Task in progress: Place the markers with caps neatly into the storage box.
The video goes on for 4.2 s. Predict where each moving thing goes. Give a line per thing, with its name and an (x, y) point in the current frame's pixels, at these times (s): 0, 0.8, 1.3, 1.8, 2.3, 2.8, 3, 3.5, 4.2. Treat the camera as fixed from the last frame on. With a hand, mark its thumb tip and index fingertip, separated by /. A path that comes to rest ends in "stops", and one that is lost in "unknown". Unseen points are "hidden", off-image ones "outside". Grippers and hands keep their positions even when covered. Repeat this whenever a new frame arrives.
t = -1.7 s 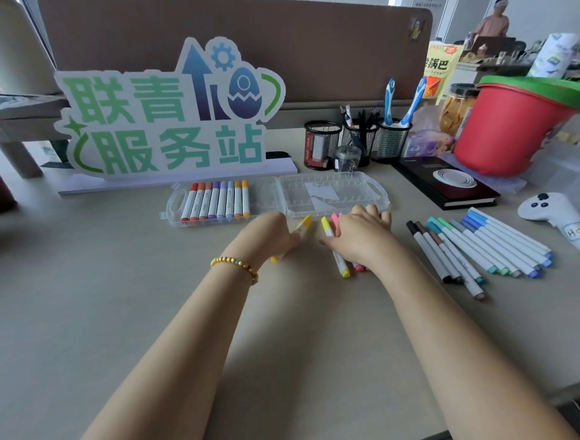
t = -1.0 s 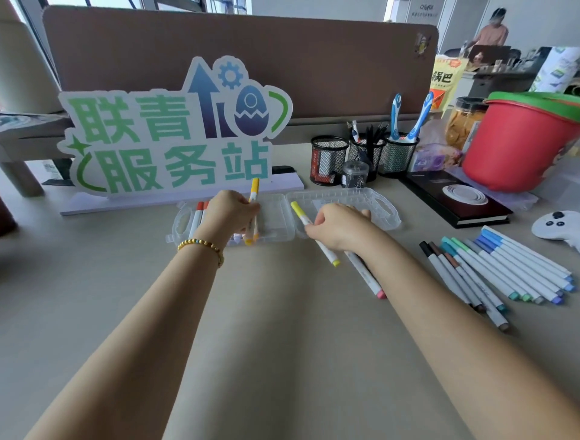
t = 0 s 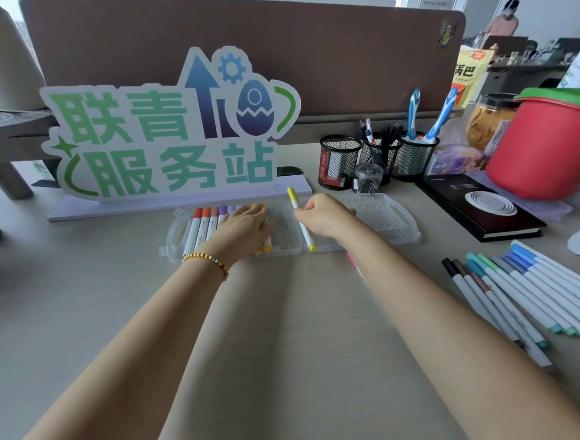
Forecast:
lemon yellow marker: (302, 220) (271, 227) (270, 228) (280, 235) stops
coral pink marker: (356, 267) (356, 267) (356, 267) (356, 267) (376, 289) (336, 289) (327, 288) (282, 228) (280, 226)
light pink marker: hidden hidden hidden (389, 288) (389, 288) (389, 287) (386, 289) (366, 268) (337, 235)
left hand: (271, 217)/(267, 205) (259, 219)/(255, 204) (260, 220)/(256, 203) (295, 224)/(294, 217) (374, 261)/(347, 276) (339, 260)/(321, 269) (339, 267)/(318, 272) (307, 209)/(275, 235) (279, 211)/(267, 217)
right hand: (298, 207)/(311, 221) (270, 209)/(287, 211) (273, 219)/(268, 210) (341, 212)/(330, 211) (371, 256)/(383, 262) (370, 263)/(390, 271) (365, 264)/(393, 276) (349, 250)/(360, 259) (324, 221)/(332, 230)

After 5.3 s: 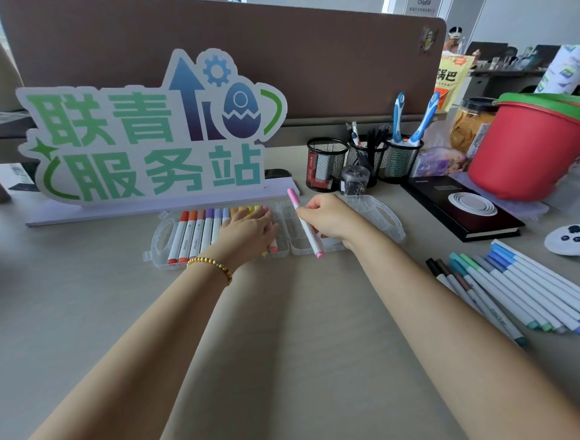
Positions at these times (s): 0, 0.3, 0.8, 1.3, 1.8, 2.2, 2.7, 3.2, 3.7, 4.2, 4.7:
light pink marker: (305, 223) (301, 216) (275, 227) (275, 231) (286, 240) stops
black marker: (441, 277) (441, 277) (441, 277) (441, 277) (441, 277) (441, 277) (464, 305) (419, 288) (399, 289) (325, 232) (294, 217)
dark brown marker: (455, 279) (455, 279) (455, 279) (455, 279) (455, 279) (455, 279) (455, 279) (461, 299) (435, 282) (372, 230) (328, 196)
left hand: (273, 222)/(268, 209) (269, 231)/(269, 208) (258, 224)/(258, 207) (257, 223)/(257, 207) (258, 225)/(260, 217) (340, 245)/(341, 223) (452, 281)/(434, 286) (421, 274)/(404, 273) (396, 277)/(385, 292) (325, 222)/(319, 239) (291, 206)/(282, 225)
right hand: (298, 209)/(303, 214) (298, 205)/(307, 211) (267, 204)/(286, 214) (275, 219)/(270, 216) (277, 220)/(277, 219) (413, 236)/(397, 236) (480, 277)/(472, 279) (458, 277)/(465, 277) (441, 276)/(447, 271) (367, 219)/(379, 234) (323, 182)/(333, 196)

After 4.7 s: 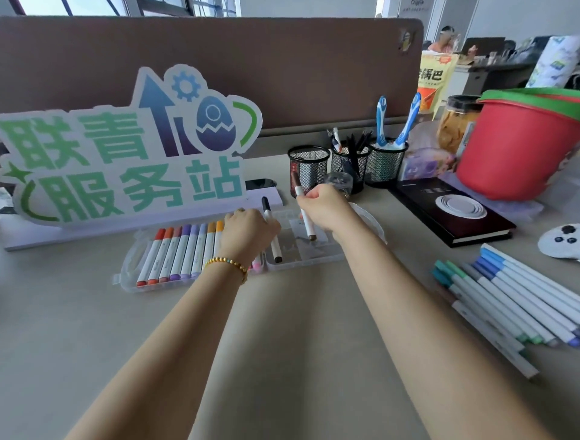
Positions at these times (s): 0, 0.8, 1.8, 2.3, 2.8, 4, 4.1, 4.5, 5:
black marker: (271, 230) (270, 240) stops
dark brown marker: (304, 207) (303, 227) (277, 238) (273, 239) (282, 248) stops
light brown marker: (489, 336) (489, 336) (489, 336) (489, 336) (489, 336) (424, 330) (405, 324) (364, 301) (283, 226)
teal marker: (478, 312) (478, 312) (478, 312) (478, 312) (478, 312) (489, 320) (485, 319) (453, 314) (340, 227)
left hand: (269, 218)/(260, 238) (280, 237)/(278, 223) (263, 229)/(262, 213) (262, 229)/(261, 212) (265, 236)/(268, 236) (428, 301)/(412, 304) (415, 298)/(397, 298) (362, 278)/(355, 294) (284, 209)/(284, 228)
right hand: (298, 193)/(308, 207) (300, 214)/(302, 218) (271, 216)/(283, 235) (270, 228)/(267, 223) (307, 228)/(300, 225) (464, 288)/(466, 292) (453, 287)/(458, 292) (422, 288)/(450, 301) (328, 213)/(337, 218)

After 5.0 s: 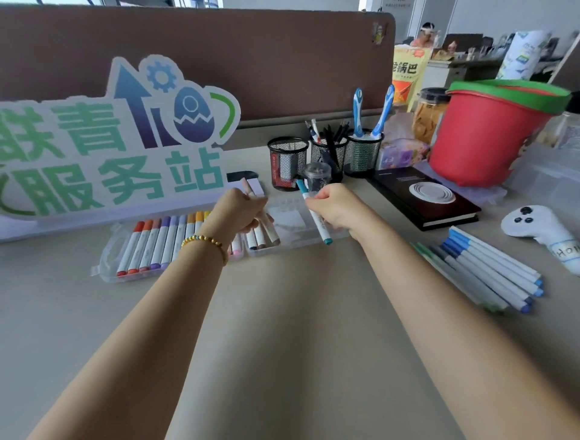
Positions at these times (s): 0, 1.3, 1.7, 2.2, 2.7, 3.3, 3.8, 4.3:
light brown marker: (261, 212) (266, 228) stops
teal marker: (314, 211) (288, 204) (286, 210) (272, 222) (271, 222) (275, 227) stops
mint green marker: (450, 277) (450, 277) (450, 277) (450, 277) (450, 277) (450, 277) (450, 277) (462, 285)
light green marker: (462, 278) (462, 278) (462, 278) (462, 278) (462, 278) (462, 278) (462, 278) (484, 289)
left hand: (262, 197)/(263, 215) (267, 216)/(263, 201) (266, 219)/(265, 207) (260, 215)/(260, 200) (258, 217)/(254, 202) (268, 219)/(268, 214) (403, 257)/(395, 262) (441, 260)/(415, 265)
right hand: (305, 199)/(314, 204) (286, 192)/(284, 203) (283, 201)/(295, 206) (265, 206)/(281, 220) (268, 213)/(261, 204) (310, 216)/(313, 197) (452, 250)/(449, 245) (442, 257)/(442, 253)

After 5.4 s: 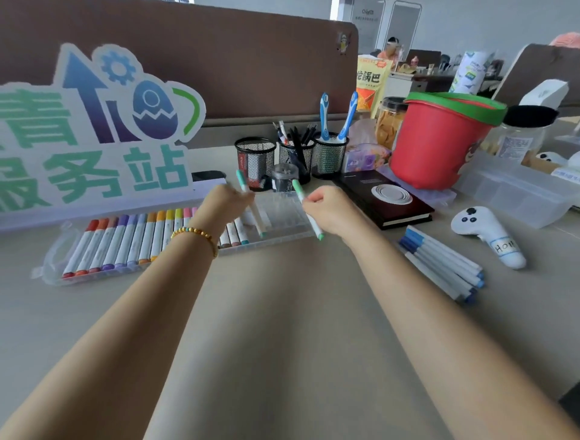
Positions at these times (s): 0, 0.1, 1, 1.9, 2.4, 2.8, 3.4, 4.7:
mint green marker: (250, 204) (243, 204) (246, 223) (244, 216) stops
light green marker: (308, 210) (295, 203) (270, 200) (255, 219) (252, 219) (251, 219) (262, 225) (262, 225)
left hand: (249, 194)/(242, 210) (240, 192)/(230, 207) (259, 218)/(249, 196) (246, 214)/(243, 204) (245, 216)/(242, 200) (241, 215)/(241, 200) (242, 217)/(243, 206) (418, 254)/(386, 245)
right hand: (304, 200)/(304, 206) (292, 192)/(292, 199) (270, 187)/(271, 194) (251, 204)/(255, 210) (248, 213)/(245, 207) (251, 214)/(245, 207) (256, 214)/(251, 208) (434, 263)/(436, 263)

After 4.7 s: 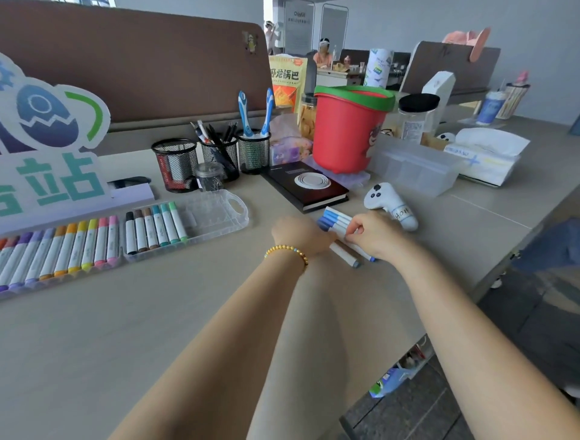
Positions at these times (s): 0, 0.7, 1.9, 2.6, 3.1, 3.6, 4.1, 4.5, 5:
grey marker: (338, 249) (262, 233) hidden (185, 219) stops
dark blue marker: (348, 242) (315, 231) (212, 186) (207, 198) (193, 217) stops
left hand: (331, 230)/(307, 227) (264, 217)/(253, 230) (181, 204)/(168, 206) (193, 219)/(187, 202) (183, 218)/(172, 202) (182, 219)/(174, 204) (179, 222)/(175, 213) (247, 221)/(251, 221) (331, 229)/(323, 237)
right hand: (345, 236)/(346, 236) (319, 230)/(327, 241) (212, 182)/(215, 194) (207, 194)/(208, 204) (190, 202)/(202, 212) (190, 210)/(185, 205) (220, 213)/(218, 215) (340, 211)/(327, 213) (364, 226)/(363, 232)

